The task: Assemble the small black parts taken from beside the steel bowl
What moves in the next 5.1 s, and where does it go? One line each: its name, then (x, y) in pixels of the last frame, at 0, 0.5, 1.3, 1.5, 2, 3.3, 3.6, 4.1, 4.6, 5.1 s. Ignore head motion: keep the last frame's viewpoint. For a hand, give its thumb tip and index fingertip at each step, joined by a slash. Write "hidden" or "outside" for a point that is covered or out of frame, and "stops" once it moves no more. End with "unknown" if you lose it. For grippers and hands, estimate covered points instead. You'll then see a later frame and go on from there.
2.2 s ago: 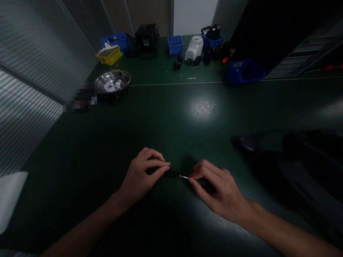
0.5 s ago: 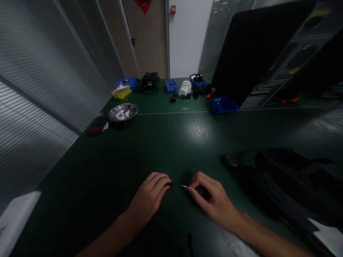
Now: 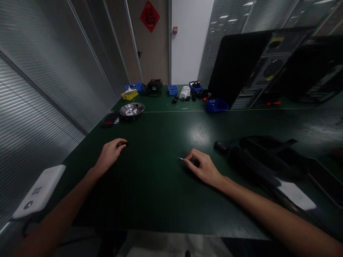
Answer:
small black part: (125, 144) (104, 141) (105, 141) (106, 140) (106, 141) (172, 167) stops
black screwdriver with thin metal tip: (191, 161) (190, 164) (190, 165) (190, 166) (190, 166) (190, 168) stops
left hand: (126, 146)/(128, 142) (106, 140)/(108, 140) (106, 142)/(107, 139) (106, 142)/(108, 140) (105, 142)/(107, 140) (175, 171)/(177, 166) stops
right hand: (187, 161)/(188, 163) (185, 163)/(187, 165) (186, 164)/(187, 166) (185, 164)/(187, 166) (185, 165)/(187, 167) (186, 169)/(187, 169) stops

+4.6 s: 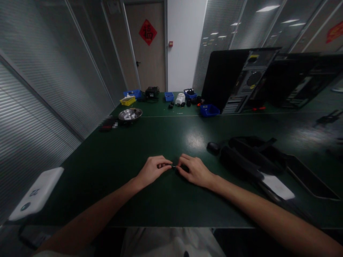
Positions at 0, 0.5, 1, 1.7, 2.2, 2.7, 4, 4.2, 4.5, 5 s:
small black part: (169, 166) (169, 166) (169, 166) (170, 167) (167, 162) (106, 143) (97, 144) stops
left hand: (171, 168)/(174, 165) (171, 168)/(174, 165) (172, 169)/(175, 167) (166, 161)/(170, 158) (166, 165)/(170, 162) (108, 145)/(110, 140) (98, 145)/(100, 144) stops

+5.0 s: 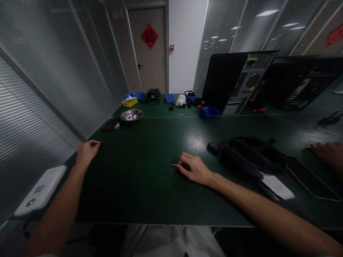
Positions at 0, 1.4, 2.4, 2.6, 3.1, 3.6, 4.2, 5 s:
small black part: (99, 143) (103, 144) (167, 164) (168, 164) (169, 165) (170, 166) (169, 160) (165, 159)
left hand: (100, 144)/(100, 144) (105, 144)/(106, 143) (171, 168)/(172, 165) (171, 168)/(172, 166) (172, 168)/(173, 165) (173, 168)/(175, 166) (169, 160)/(171, 158) (161, 161)/(166, 157)

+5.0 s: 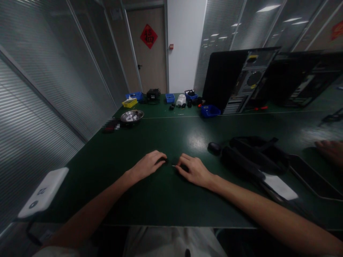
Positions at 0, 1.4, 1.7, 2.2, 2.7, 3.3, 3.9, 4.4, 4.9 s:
small black part: (165, 160) (95, 146) (95, 146) (96, 145) (96, 145) (95, 145) (167, 169) stops
left hand: (162, 162)/(166, 158) (95, 145)/(94, 145) (95, 146)/(94, 146) (97, 147)/(95, 147) (96, 147)/(95, 146) (96, 146)/(94, 146) (170, 172)/(171, 170) stops

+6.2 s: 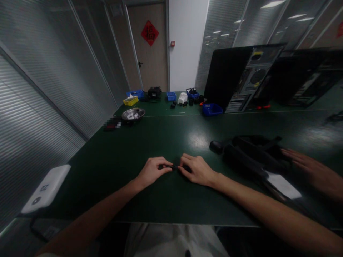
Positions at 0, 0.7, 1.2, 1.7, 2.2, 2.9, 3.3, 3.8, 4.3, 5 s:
small black part: (169, 166) (169, 165) (170, 166) (170, 166) (162, 158) (94, 145) (94, 145) (104, 144) (170, 162) (171, 164)
left hand: (172, 170)/(174, 166) (171, 167)/(175, 166) (166, 161)/(168, 159) (170, 169)/(174, 164) (159, 162)/(164, 158) (95, 145)/(94, 143) (94, 145)/(93, 145) (105, 144)/(105, 144) (173, 166)/(174, 163) (173, 165)/(175, 163)

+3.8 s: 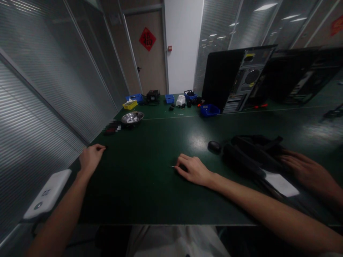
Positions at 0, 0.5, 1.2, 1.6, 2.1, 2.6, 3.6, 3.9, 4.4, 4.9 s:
small black part: (103, 148) (168, 164) (169, 165) (169, 164) (170, 164) (170, 165) (169, 167) (167, 160) (116, 144) (97, 147)
left hand: (105, 148)/(104, 148) (172, 167)/(172, 164) (171, 167)/(173, 165) (171, 166)/(173, 164) (172, 168)/(174, 164) (172, 167)/(174, 164) (171, 170)/(176, 165) (167, 164)/(170, 160) (119, 146)/(119, 141) (96, 147)/(98, 146)

